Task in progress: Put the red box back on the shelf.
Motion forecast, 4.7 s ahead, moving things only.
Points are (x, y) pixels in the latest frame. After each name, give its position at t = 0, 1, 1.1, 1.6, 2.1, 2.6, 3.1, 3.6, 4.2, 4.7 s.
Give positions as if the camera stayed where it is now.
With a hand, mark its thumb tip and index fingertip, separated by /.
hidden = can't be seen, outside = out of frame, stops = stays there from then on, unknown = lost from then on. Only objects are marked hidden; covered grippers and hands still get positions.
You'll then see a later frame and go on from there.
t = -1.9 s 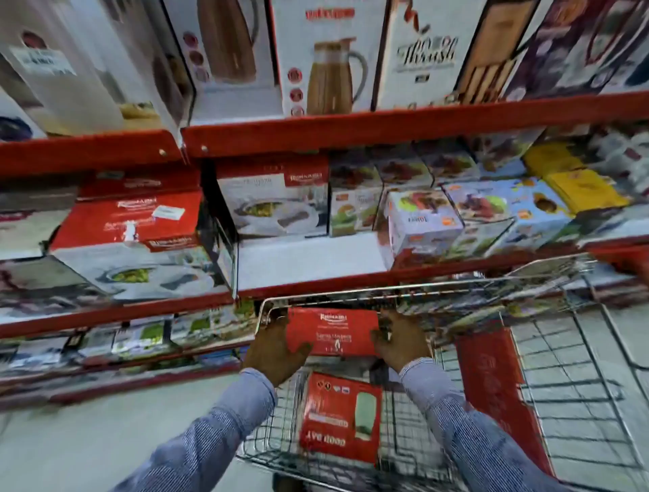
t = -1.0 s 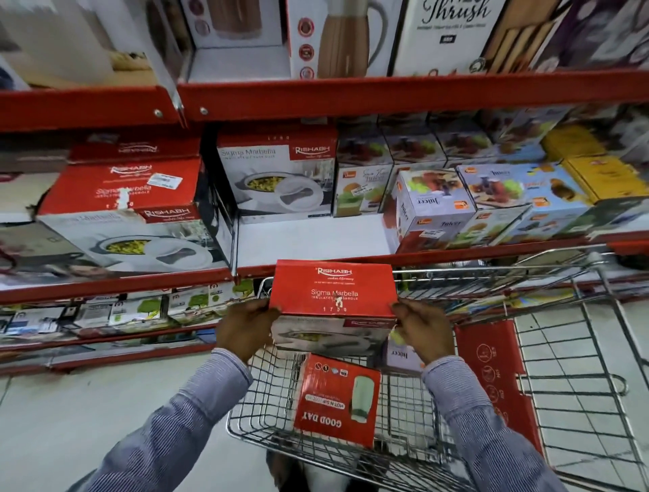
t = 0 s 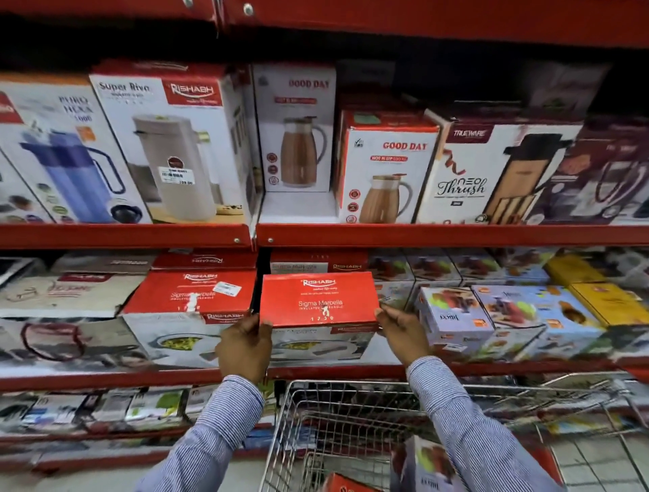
red and white Rishabh casserole box: (319, 315) (315, 299) stops
red-topped Good Day flask box: (348, 485) (348, 485) outside (392, 487) (393, 367) (299, 137) (287, 108) (286, 134) (295, 145) (295, 132)
left hand: (268, 320)/(264, 314) outside outside (343, 465)/(344, 469) (307, 310)/(321, 300) (197, 105)/(208, 63) (218, 94)/(229, 61) (237, 106)/(238, 78) (290, 120)/(253, 69) (343, 221)/(324, 150)
right hand: (375, 309)/(374, 307) (410, 491)/outside outside (425, 450)/(412, 457) (448, 293)/(441, 260) (415, 97)/(404, 48) (367, 91)/(364, 50) (341, 99)/(343, 74) (329, 98)/(345, 73) (372, 192)/(385, 131)

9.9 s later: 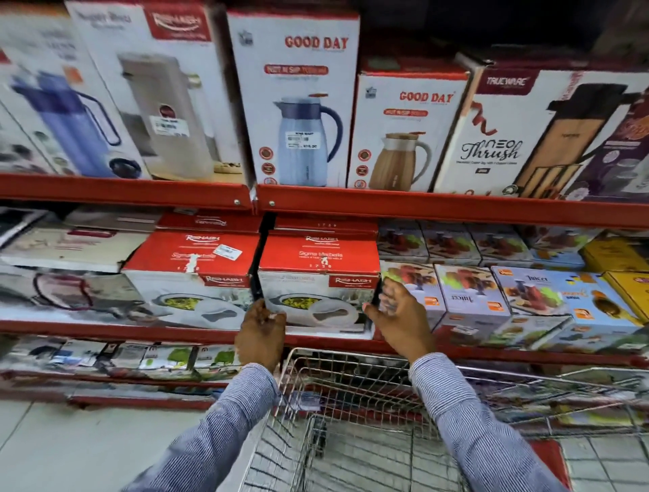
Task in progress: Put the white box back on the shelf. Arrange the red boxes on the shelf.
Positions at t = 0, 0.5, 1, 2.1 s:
left hand: (281, 311)/(266, 304) (284, 308)/(263, 296) (281, 315)/(266, 302) (268, 186)/(252, 171)
right hand: (362, 305)/(378, 279) (361, 310)/(377, 282) (373, 322)/(384, 291) (332, 191)/(351, 167)

